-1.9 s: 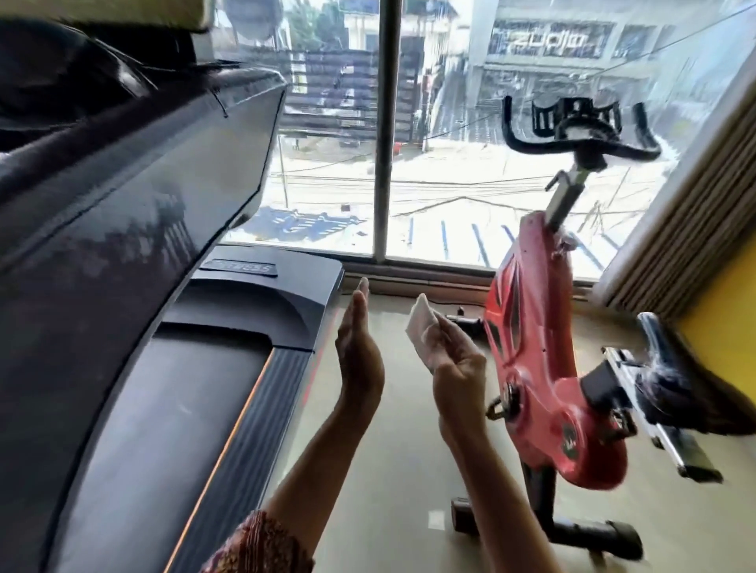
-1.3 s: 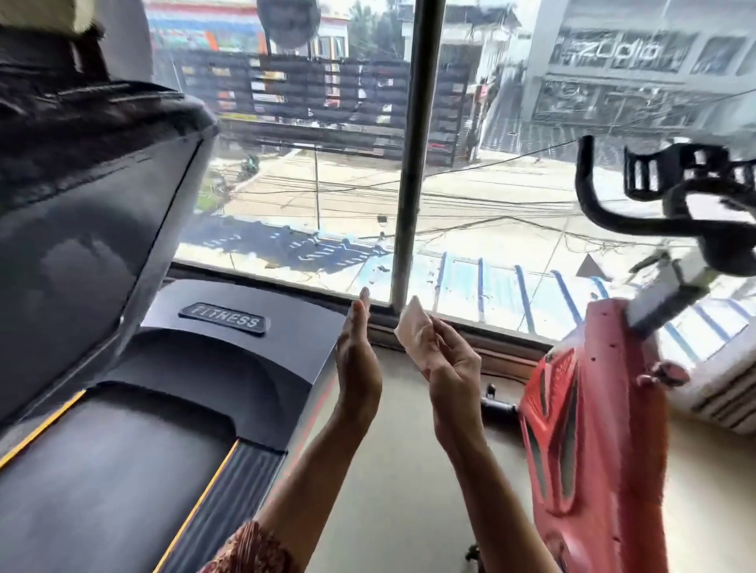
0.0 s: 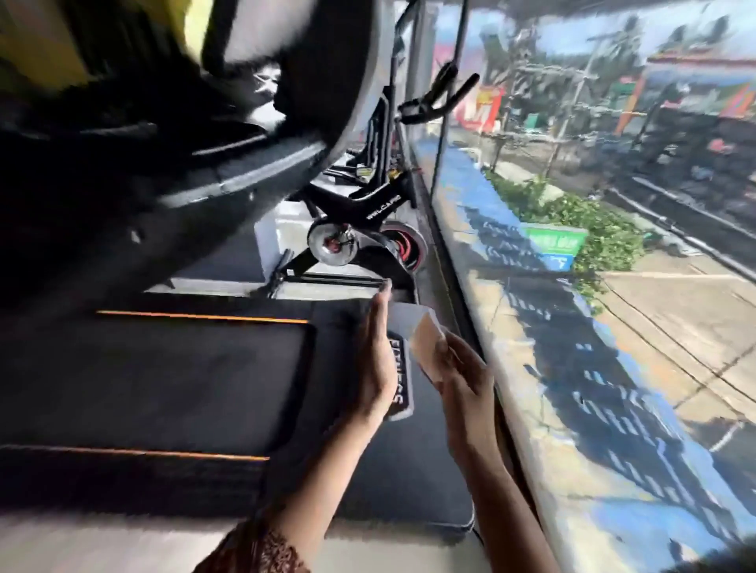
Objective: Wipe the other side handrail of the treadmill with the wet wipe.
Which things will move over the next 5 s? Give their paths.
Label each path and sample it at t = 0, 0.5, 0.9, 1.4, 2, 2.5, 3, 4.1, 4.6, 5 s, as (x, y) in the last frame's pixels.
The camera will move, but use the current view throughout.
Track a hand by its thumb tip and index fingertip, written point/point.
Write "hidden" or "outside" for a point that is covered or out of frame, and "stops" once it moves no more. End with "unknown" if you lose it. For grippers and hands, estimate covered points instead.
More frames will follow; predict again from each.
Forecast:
white wet wipe: (426, 344) (259, 145) (192, 152) (300, 130) (273, 142) (315, 142) (318, 140) (150, 151) (142, 149) (110, 162)
left hand: (384, 294)/(389, 280) (184, 195)/(173, 178) (188, 194)/(158, 158) (259, 166)/(232, 133) (259, 159)/(231, 130) (259, 159)/(230, 131) (259, 160)/(230, 131) (72, 179)/(40, 149) (70, 192)/(53, 157) (51, 186)/(39, 151)
right hand: (429, 341)/(419, 327) (273, 178)/(261, 146) (206, 161)/(199, 150) (316, 142)/(298, 124) (299, 167)/(275, 131) (330, 165)/(319, 130) (323, 160)/(319, 133) (137, 195)/(118, 154) (134, 193)/(130, 153) (128, 196)/(139, 152)

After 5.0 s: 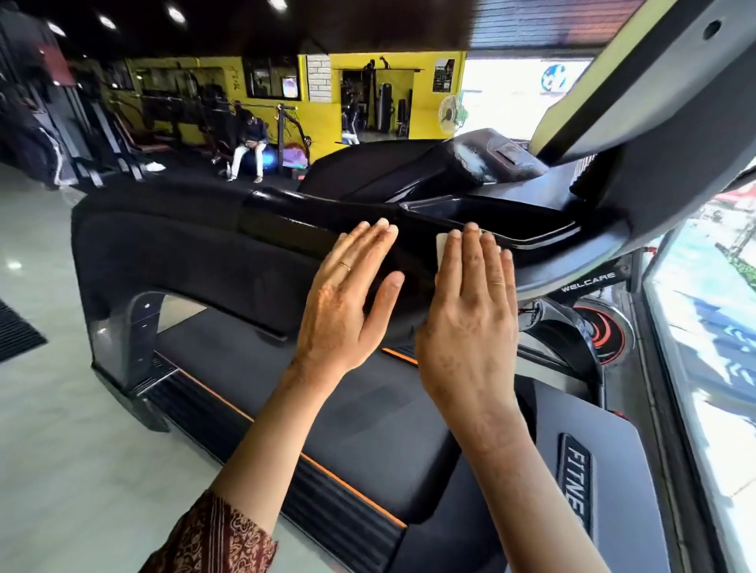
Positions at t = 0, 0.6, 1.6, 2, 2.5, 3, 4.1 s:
white wet wipe: (444, 248) (319, 198) (384, 231) (357, 216) (289, 201) (252, 190) (262, 181)
left hand: (395, 265)/(386, 228) (287, 214)/(301, 191) (284, 217)/(297, 193) (249, 206)/(261, 187) (212, 202)/(229, 182) (208, 206)/(226, 184) (205, 203)/(223, 182)
right hand: (454, 285)/(469, 240) (300, 243)/(325, 208) (378, 227)/(398, 207) (351, 210)/(365, 217) (273, 199)/(301, 212) (240, 180)/(264, 199) (242, 203)/(265, 185)

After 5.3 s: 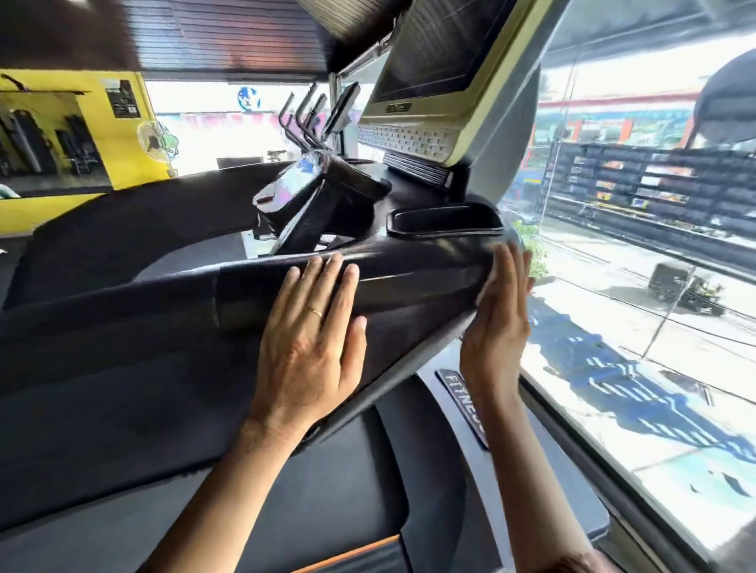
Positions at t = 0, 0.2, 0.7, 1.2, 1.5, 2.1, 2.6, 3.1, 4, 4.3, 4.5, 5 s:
white wet wipe: (414, 261) (439, 262) (431, 319) (445, 301) (357, 360) (376, 352) (258, 430) (134, 454) (94, 392) (283, 340) (219, 363) (335, 339)
left hand: (359, 305)/(346, 260) (386, 299)/(376, 257) (387, 295)/(377, 254) (363, 332)/(356, 285) (308, 374)/(297, 328) (219, 440)/(214, 396) (125, 470)/(113, 421) (102, 476)/(54, 438) (108, 457)/(69, 414) (137, 442)/(99, 398) (210, 425)/(194, 382) (294, 393)/(278, 349)
right hand: (480, 297)/(483, 252) (455, 300)/(450, 260) (434, 335)/(445, 289) (445, 332)/(451, 291) (398, 376)/(378, 343) (371, 385)/(388, 347) (253, 467)/(244, 425) (156, 475)/(149, 436) (125, 417)/(110, 373) (288, 370)/(294, 330) (237, 388)/(220, 348) (381, 355)/(364, 317)

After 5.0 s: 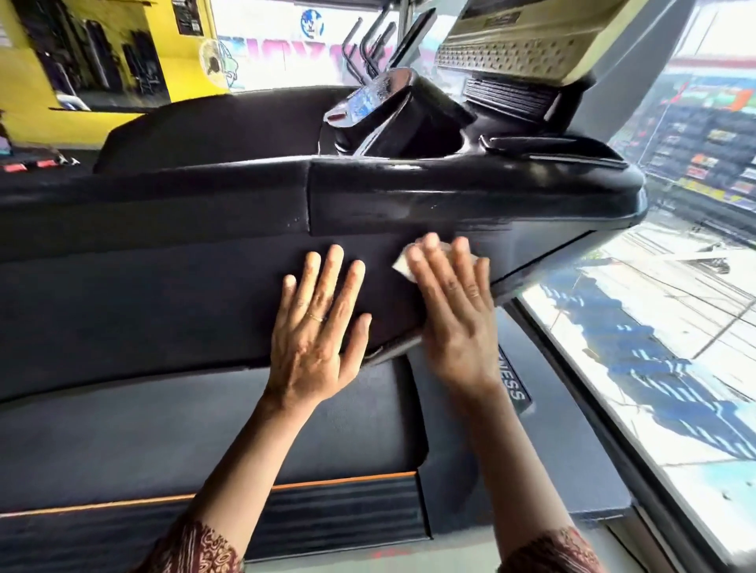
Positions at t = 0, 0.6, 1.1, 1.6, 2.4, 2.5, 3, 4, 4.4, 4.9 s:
white wet wipe: (416, 259) (536, 249) (541, 233) (471, 198) (439, 164) (392, 159) (231, 149) (289, 201) (351, 200) (485, 196)
left hand: (365, 307)/(360, 256) (421, 300)/(417, 250) (458, 296)/(458, 244) (440, 253)/(435, 196) (365, 223)/(345, 179) (343, 218)/(324, 176) (161, 199)/(152, 168) (86, 237)/(86, 188) (163, 246)/(162, 192) (272, 227)/(261, 170)
right hand: (463, 282)/(452, 238) (547, 291)/(539, 242) (556, 282)/(558, 224) (498, 241)/(495, 192) (445, 178)/(441, 164) (408, 176)/(408, 159) (238, 159)/(255, 179) (287, 243)/(280, 195) (388, 261)/(375, 203) (478, 255)/(482, 197)

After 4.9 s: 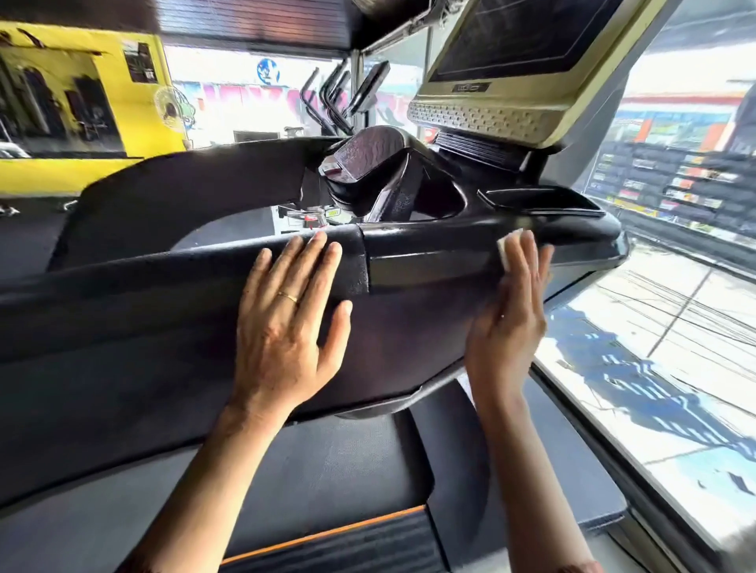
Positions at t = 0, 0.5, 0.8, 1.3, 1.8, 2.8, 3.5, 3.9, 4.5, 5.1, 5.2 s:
white wet wipe: (508, 248) (453, 250) (384, 223) (280, 222) (118, 244) (172, 317) (254, 348) (341, 336) (492, 301) (580, 259) (491, 296)
left hand: (338, 290)/(324, 241) (341, 286)/(327, 240) (252, 276)/(235, 245) (168, 289)/(152, 255) (4, 329)/outside (16, 368)/outside (203, 343)/(171, 288) (299, 344)/(274, 289) (393, 338)/(385, 285) (408, 335)/(398, 286) (408, 336)/(397, 287)
right hand: (506, 298)/(506, 249) (441, 313)/(431, 253) (388, 258)/(387, 222) (301, 258)/(292, 231) (87, 276)/(125, 281) (215, 347)/(191, 299) (304, 374)/(287, 334) (381, 366)/(366, 328) (524, 333)/(516, 286) (554, 310)/(569, 267) (495, 343)/(501, 290)

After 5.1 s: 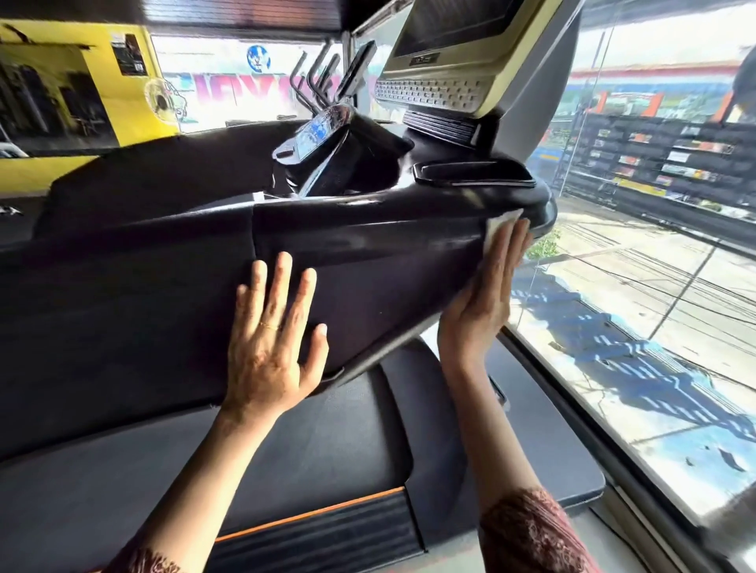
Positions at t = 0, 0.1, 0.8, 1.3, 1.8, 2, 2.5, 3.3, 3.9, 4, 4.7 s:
white wet wipe: (499, 230) (411, 273) (305, 362) (320, 351) (71, 420) (53, 428) (115, 348) (295, 344) (370, 298) (329, 303) (220, 353)
left hand: (315, 314)/(298, 264) (315, 315)/(297, 265) (281, 356)/(274, 308) (217, 395)/(203, 347) (5, 449)/outside outside outside (96, 400)/(43, 357) (129, 380)/(83, 333) (133, 379)/(79, 333) (137, 378)/(87, 331)
right hand: (475, 285)/(488, 239) (419, 321)/(418, 265) (350, 383)/(322, 348) (340, 387)/(325, 342) (106, 467)/(51, 412) (118, 463)/(87, 398) (128, 409)/(125, 339) (295, 408)/(302, 337) (343, 373)/(378, 308) (298, 384)/(312, 310) (257, 393)/(232, 341)

